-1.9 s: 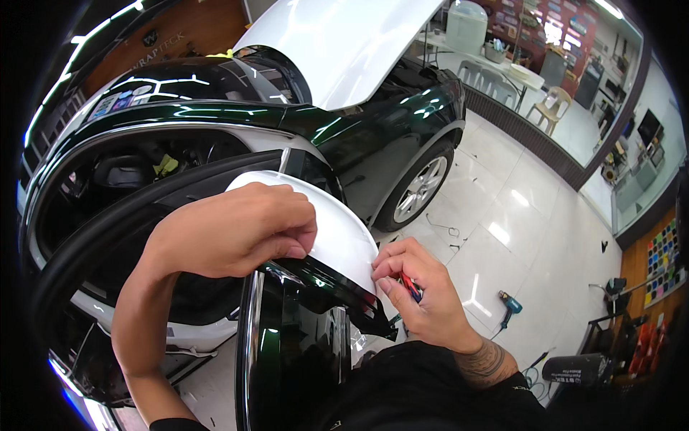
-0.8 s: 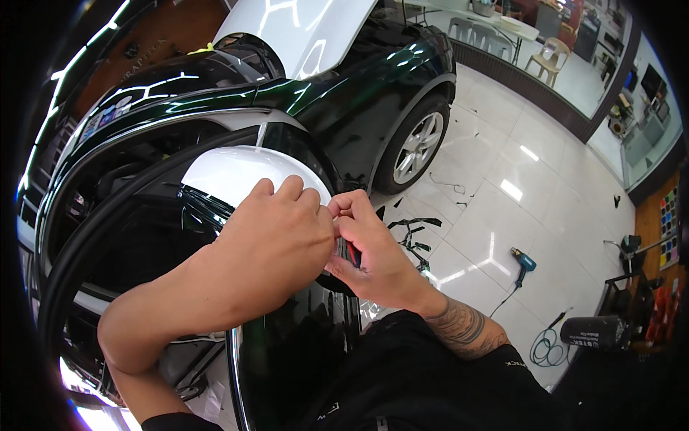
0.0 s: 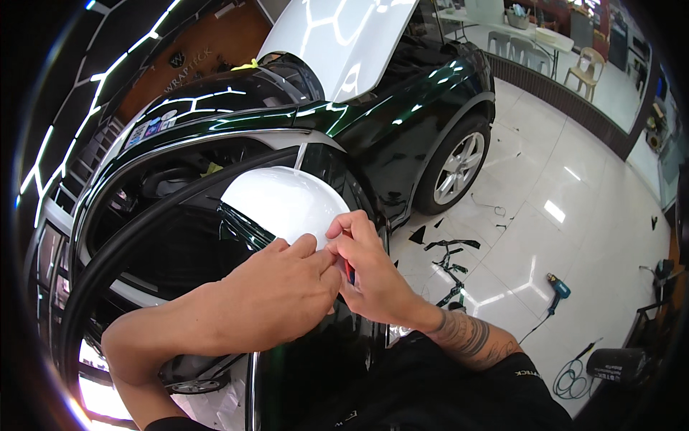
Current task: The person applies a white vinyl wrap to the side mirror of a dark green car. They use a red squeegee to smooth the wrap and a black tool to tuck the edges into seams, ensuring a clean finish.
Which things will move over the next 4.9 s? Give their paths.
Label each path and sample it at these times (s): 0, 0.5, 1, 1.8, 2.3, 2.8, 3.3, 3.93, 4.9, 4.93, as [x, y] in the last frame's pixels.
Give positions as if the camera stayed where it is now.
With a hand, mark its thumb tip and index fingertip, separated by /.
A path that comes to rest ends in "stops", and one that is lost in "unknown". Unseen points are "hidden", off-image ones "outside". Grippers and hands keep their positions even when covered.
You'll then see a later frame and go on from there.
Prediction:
red squeegee with blue felt edge: [349, 269] [352, 263] [350, 272] [339, 250] [338, 256] [324, 241] [325, 243] [329, 244] [337, 248] [337, 247]
left hand: [310, 302]/[312, 287] [295, 252]/[300, 243] [299, 260]/[298, 249] [281, 248]/[287, 241] [267, 246]/[282, 234] [273, 242]/[286, 231] [271, 243]/[277, 237] [264, 234]/[266, 229] [258, 239]/[263, 230] [258, 237]/[264, 229]
right hand: [325, 273]/[328, 263] [326, 272]/[331, 265] [324, 270]/[324, 256] [313, 264]/[316, 257] [313, 266]/[316, 256] [303, 250]/[306, 248] [303, 249]/[304, 253] [304, 250]/[305, 247] [308, 258]/[311, 255] [308, 256]/[311, 254]

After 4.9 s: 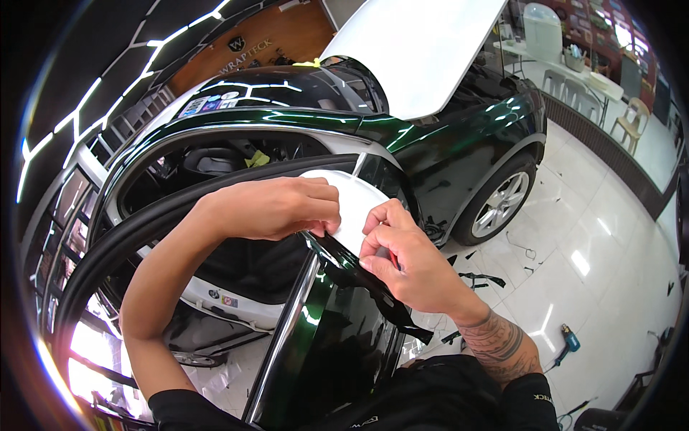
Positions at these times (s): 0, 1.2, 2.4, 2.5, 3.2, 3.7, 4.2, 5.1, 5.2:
red squeegee with blue felt edge: [394, 261] [393, 259] [394, 272] [395, 270] [435, 366] [373, 259] [332, 227] [317, 206] [317, 207]
left hand: [317, 237]/[326, 230] [287, 205]/[288, 205] [314, 228]/[316, 222] [312, 228]/[314, 222] [326, 231]/[325, 224] [327, 213]/[338, 219] [321, 205]/[333, 213] [304, 207]/[308, 201] [302, 207]/[307, 200]
right hand: [364, 264]/[368, 262] [365, 262]/[368, 260] [367, 260]/[369, 257] [368, 259]/[370, 257] [426, 366]/[419, 348] [366, 272]/[370, 255] [334, 253]/[347, 236] [323, 229]/[337, 214] [324, 228]/[339, 215]

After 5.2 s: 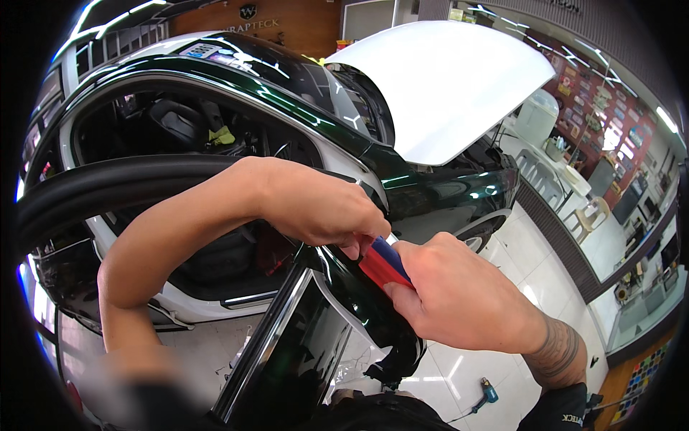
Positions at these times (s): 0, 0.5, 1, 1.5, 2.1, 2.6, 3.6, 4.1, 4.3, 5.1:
red squeegee with blue felt edge: [383, 264] [385, 265] [386, 270] [391, 272] [365, 244] [336, 220] [383, 260] [332, 224] [366, 261] [448, 284]
left hand: [346, 251]/[354, 244] [354, 249]/[352, 241] [344, 247]/[342, 238] [340, 239]/[338, 231] [342, 219]/[348, 224] [341, 191]/[362, 197] [334, 199]/[355, 199] [317, 192]/[347, 175] [314, 206]/[332, 202] [314, 248]/[323, 240]
right hand: [393, 293]/[406, 280] [391, 293]/[403, 278] [388, 299]/[403, 281] [387, 297]/[397, 276] [369, 273]/[389, 260] [346, 247]/[362, 237] [377, 267]/[411, 270] [332, 232]/[358, 228] [377, 285]/[392, 274] [452, 302]/[432, 285]

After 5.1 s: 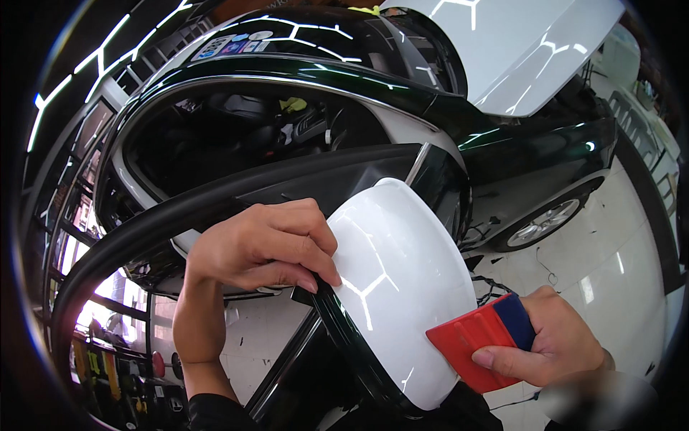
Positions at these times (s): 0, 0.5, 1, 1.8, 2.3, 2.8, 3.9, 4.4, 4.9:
red squeegee with blue felt edge: [482, 342] [472, 291] [452, 290] [422, 286] hidden hidden outside [415, 385] [376, 348]
left hand: [316, 292]/[330, 279] [328, 271]/[332, 262] [339, 259]/[350, 249] [381, 264]/[396, 248] [351, 284]/[353, 278] [349, 287]/[350, 279] [353, 312]/[354, 306] [332, 299]/[347, 307] [338, 305]/[348, 306]
right hand: [470, 375]/[469, 331] [473, 315]/[451, 292] [361, 289]/[366, 259] [416, 313]/[435, 308] [408, 322]/[425, 318] [390, 346]/[407, 347] outside/[442, 428] [401, 402]/[425, 373] [364, 371]/[393, 350]

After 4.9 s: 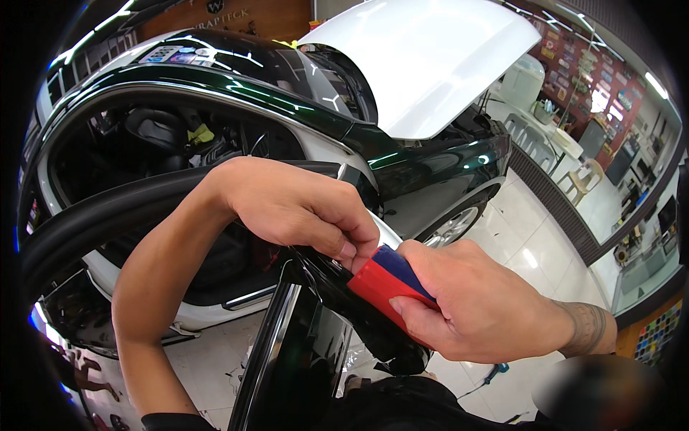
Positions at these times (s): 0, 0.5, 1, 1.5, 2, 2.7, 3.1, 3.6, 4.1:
red squeegee with blue felt edge: [391, 287] [392, 290] [370, 276] [356, 255] [342, 238] [384, 181] [350, 204] [345, 216] [333, 207]
left hand: [346, 262]/[346, 270] [348, 261]/[349, 267] [343, 253]/[350, 266] [362, 231]/[400, 244] [315, 218]/[354, 214] [290, 231]/[304, 222] [290, 233]/[294, 225] [308, 224]/[311, 214] [288, 221]/[303, 214]
right hand: [389, 310]/[403, 285] [388, 310]/[402, 294] [382, 306]/[403, 291] [360, 275]/[377, 266] [337, 249]/[365, 241] [377, 195]/[351, 176] [339, 219]/[333, 224] [327, 230]/[336, 235] [324, 236]/[329, 239]

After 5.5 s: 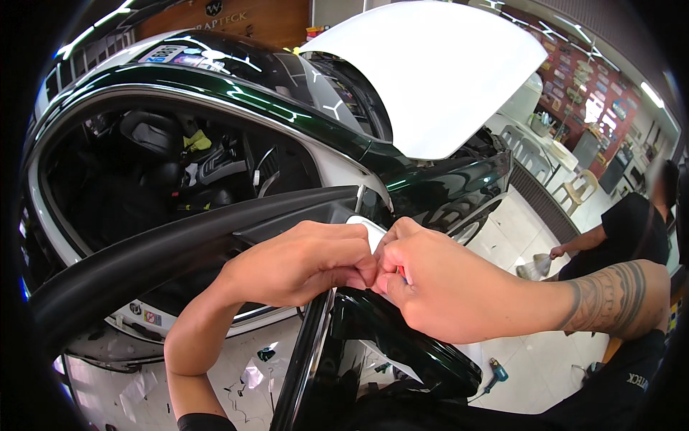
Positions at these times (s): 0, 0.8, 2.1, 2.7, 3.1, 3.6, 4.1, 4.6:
left hand: [350, 281]/[364, 278] [369, 291]/[371, 280] [352, 273]/[357, 269] [351, 274]/[360, 268] [339, 271]/[350, 272] [347, 274]/[355, 267] [358, 280]/[366, 270] [365, 274]/[356, 271]
right hand: [391, 284]/[397, 293] [385, 294]/[394, 296] [368, 284]/[380, 281] [374, 275]/[382, 281] [369, 282]/[379, 279] [377, 283]/[386, 285] stops

